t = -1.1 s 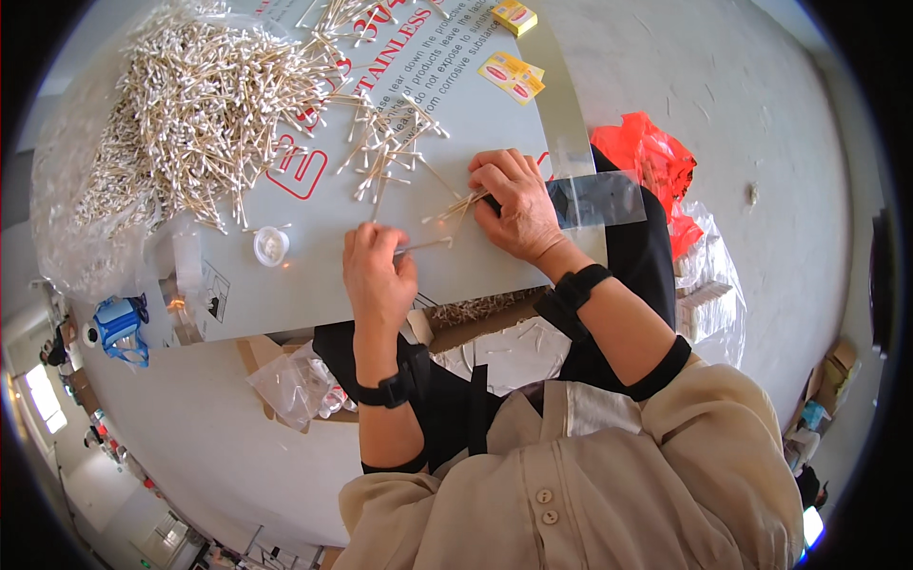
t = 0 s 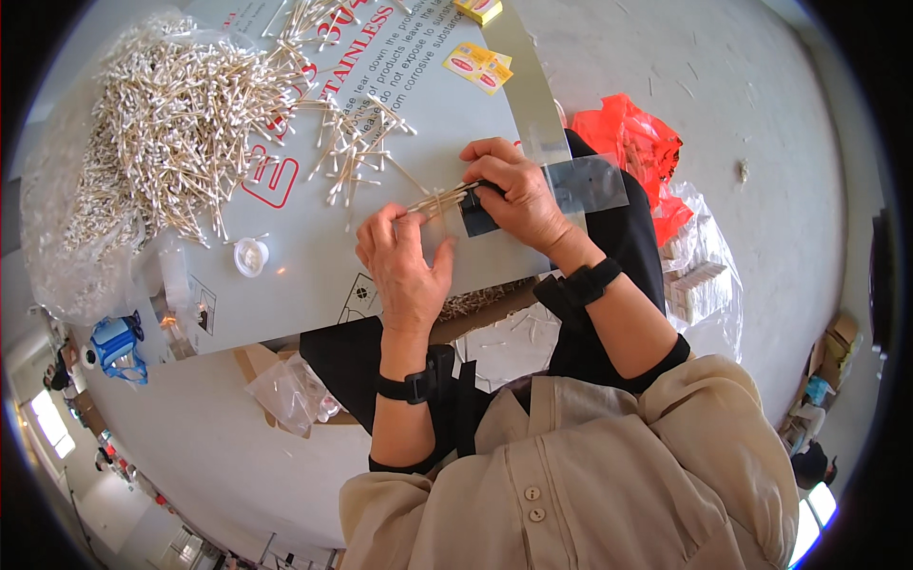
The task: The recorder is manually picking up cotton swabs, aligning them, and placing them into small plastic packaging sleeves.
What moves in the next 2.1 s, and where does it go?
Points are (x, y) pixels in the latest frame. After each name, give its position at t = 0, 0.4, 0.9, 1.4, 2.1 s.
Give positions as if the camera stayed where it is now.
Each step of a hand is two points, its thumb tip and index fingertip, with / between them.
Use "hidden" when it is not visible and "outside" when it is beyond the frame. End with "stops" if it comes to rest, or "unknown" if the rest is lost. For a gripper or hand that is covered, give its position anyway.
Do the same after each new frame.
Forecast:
single wooden cotton swab: (432, 229) (444, 223) (447, 227) (450, 228) (464, 232)
left hand: (443, 241)/(422, 217) (422, 236)/(420, 231) (423, 240)/(422, 235) (420, 236)/(419, 232) (429, 226)/(422, 206)
right hand: (489, 188)/(476, 181) (471, 184)/(474, 183) (464, 198)/(468, 192) (474, 256)/(474, 236) (489, 230)/(485, 218)

